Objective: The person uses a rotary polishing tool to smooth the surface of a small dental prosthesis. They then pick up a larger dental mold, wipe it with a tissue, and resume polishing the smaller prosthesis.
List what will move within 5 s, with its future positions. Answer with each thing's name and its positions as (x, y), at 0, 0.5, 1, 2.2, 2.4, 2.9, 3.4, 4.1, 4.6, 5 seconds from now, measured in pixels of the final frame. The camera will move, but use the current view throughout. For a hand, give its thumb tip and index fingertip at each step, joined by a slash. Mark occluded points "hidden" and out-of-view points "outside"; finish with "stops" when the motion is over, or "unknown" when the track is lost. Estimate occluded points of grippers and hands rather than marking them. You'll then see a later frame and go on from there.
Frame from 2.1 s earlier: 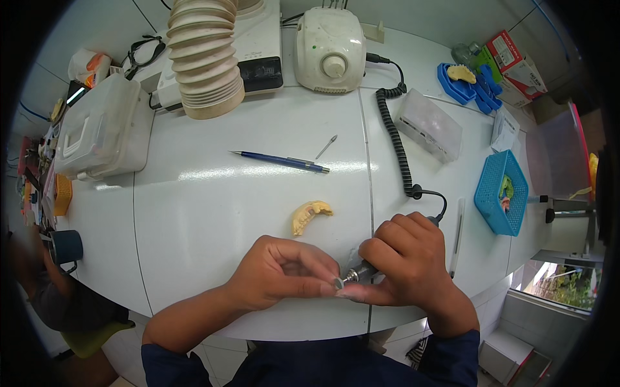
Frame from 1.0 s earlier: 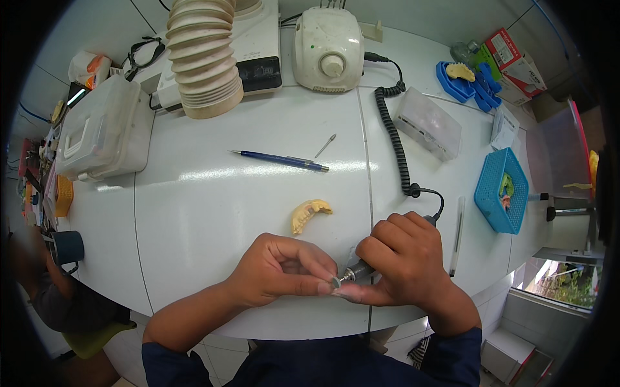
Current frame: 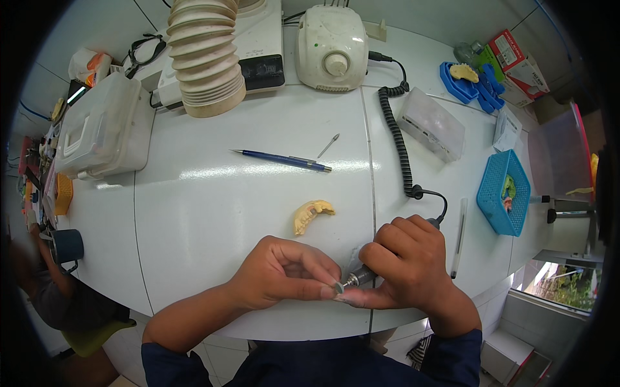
grey rotary polishing handpiece: (366, 274) (368, 272) (369, 274) (368, 273) (369, 274) (369, 272) (371, 271) (379, 265) (376, 268) (373, 270)

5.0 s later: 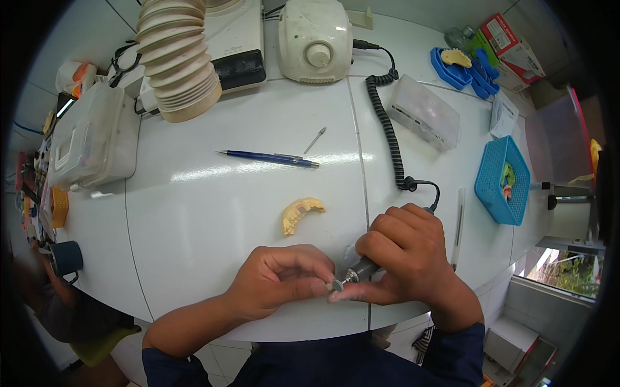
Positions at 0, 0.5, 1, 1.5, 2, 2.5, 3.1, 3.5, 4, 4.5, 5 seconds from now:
grey rotary polishing handpiece: (366, 267) (364, 273) (363, 276) hidden hidden hidden (364, 278) (367, 279) (363, 282) (365, 278) (363, 274)
small dental prosthesis: (330, 287) (330, 295) (331, 297) (332, 298) (331, 298) (331, 298) (331, 298) (332, 301) (331, 302) (333, 300) (331, 296)

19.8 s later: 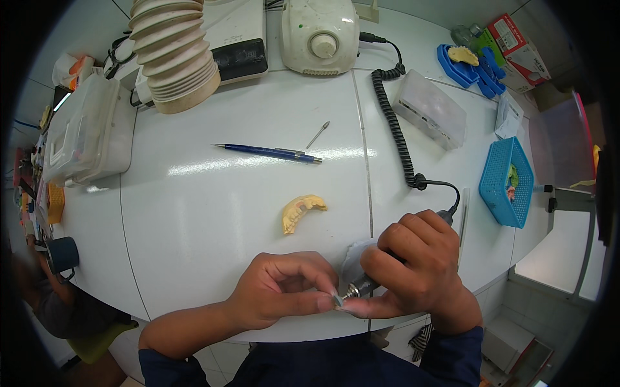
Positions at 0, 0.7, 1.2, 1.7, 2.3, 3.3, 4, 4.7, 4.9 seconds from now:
left hand: (328, 306)/(326, 297) (328, 313)/(314, 299) (320, 315)/(313, 295) unknown
right hand: (342, 298)/(381, 266) (340, 299)/(382, 265) (339, 300)/(383, 267) (338, 300)/(381, 269) (341, 300)/(378, 271) (335, 306)/(382, 266) (334, 308)/(379, 266) (338, 301)/(378, 267) (338, 300)/(379, 269)

